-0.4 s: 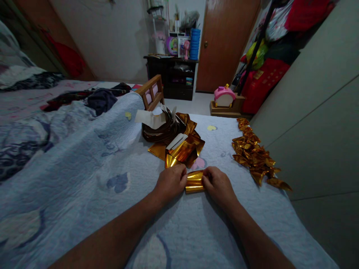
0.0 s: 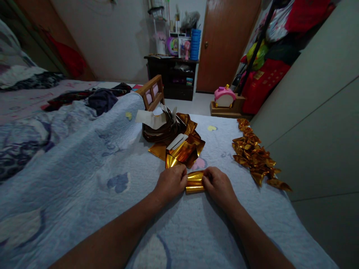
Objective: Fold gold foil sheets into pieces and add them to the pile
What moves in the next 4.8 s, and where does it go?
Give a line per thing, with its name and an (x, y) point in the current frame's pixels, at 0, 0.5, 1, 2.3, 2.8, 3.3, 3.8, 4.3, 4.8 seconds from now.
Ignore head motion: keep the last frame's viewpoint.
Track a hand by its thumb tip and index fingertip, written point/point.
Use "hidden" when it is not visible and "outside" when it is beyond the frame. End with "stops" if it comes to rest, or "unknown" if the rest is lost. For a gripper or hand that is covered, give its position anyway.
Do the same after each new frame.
gold foil sheet: (195, 182) (195, 182) (195, 182) (198, 186) (198, 189) (195, 185) stops
left hand: (185, 176)/(185, 179) (185, 176)/(185, 178) (185, 175)/(185, 178) (194, 180)/(191, 180) (188, 185)/(188, 186) (185, 176)/(185, 178) stops

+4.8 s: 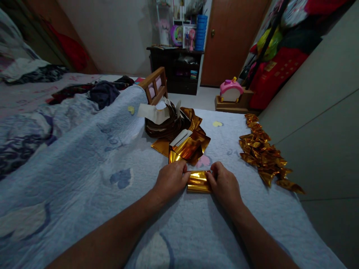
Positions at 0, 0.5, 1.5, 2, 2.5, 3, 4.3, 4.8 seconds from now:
gold foil sheet: (198, 182) (198, 182) (201, 180) (203, 180) (205, 180) stops
left hand: (188, 173)/(186, 174) (189, 172)/(189, 174) (197, 182)/(197, 180) (195, 187)/(203, 178) (196, 188)/(203, 176) (195, 188)/(202, 177) (200, 188)/(207, 178) (200, 188)/(204, 179)
right hand: (209, 172)/(210, 172) (209, 172)/(210, 172) (209, 170)/(210, 169) (208, 170)/(209, 171) (215, 171)/(212, 170) (212, 175)/(216, 181) (211, 176)/(211, 183) (209, 180)/(212, 190)

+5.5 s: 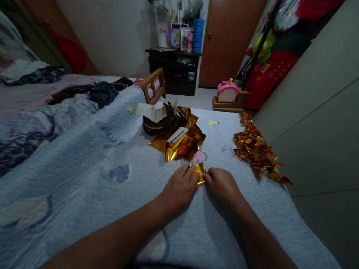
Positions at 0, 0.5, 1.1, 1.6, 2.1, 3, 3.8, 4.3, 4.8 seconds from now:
gold foil sheet: (200, 173) (200, 173) (200, 173) (200, 174) (199, 175) (196, 171) (191, 178) (190, 176) (188, 175)
left hand: (196, 184)/(199, 175) (196, 183)/(200, 174) (196, 184)/(199, 176) (196, 184)/(199, 176) (195, 184)/(200, 175) (196, 185)/(201, 172) (191, 194)/(194, 190) (188, 190)/(188, 190) (188, 186)/(188, 186)
right hand: (205, 174)/(207, 181) (205, 173)/(208, 180) (206, 175)/(207, 183) (206, 176)/(208, 184) (206, 176)/(208, 183) (202, 178)/(196, 177) (200, 176)/(195, 177) (195, 177)/(191, 176) (196, 179)/(186, 173)

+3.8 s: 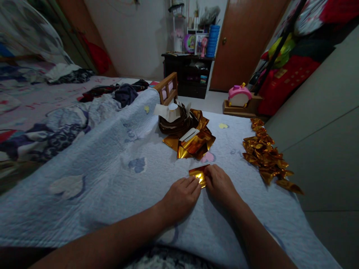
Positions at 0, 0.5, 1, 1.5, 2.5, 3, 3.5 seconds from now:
left hand: (199, 191)/(202, 187) (197, 186)/(196, 187) (196, 183)/(196, 183) (192, 178)/(198, 167) stops
right hand: (208, 175)/(203, 176) (203, 175)/(199, 175) (204, 178)/(194, 171) stops

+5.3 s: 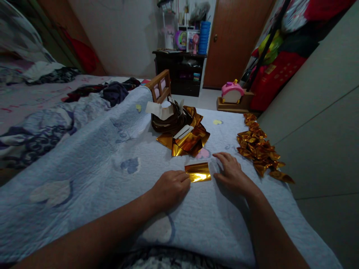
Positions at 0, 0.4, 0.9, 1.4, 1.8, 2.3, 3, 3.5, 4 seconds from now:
left hand: (189, 184)/(188, 186) (195, 183)/(193, 179) (194, 176)/(194, 178) (193, 172)/(191, 176) (191, 172)/(189, 174) (190, 170)/(189, 174) (190, 171)/(189, 173) (193, 174)/(194, 174) (195, 180)/(197, 178)
right hand: (216, 172)/(211, 158) (204, 180)/(200, 178) (203, 173)/(202, 177) (207, 170)/(204, 174) (206, 169)/(207, 173) (206, 170)/(207, 173) (206, 169)/(207, 174) (206, 170)/(208, 170) (201, 171)/(199, 174)

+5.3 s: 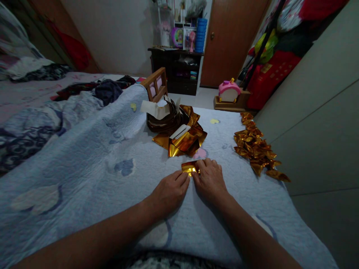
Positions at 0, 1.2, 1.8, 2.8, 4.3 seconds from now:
gold foil sheet: (191, 168) (195, 168) (195, 167) (196, 164) (197, 174)
left hand: (185, 184)/(190, 182) (192, 177)/(191, 173) (190, 171)/(189, 173) (187, 164)/(187, 167) (187, 160)/(192, 176)
right hand: (194, 171)/(196, 169) (202, 176)/(198, 172) (200, 170)/(198, 172) (206, 162)/(210, 161) (203, 173)/(194, 172)

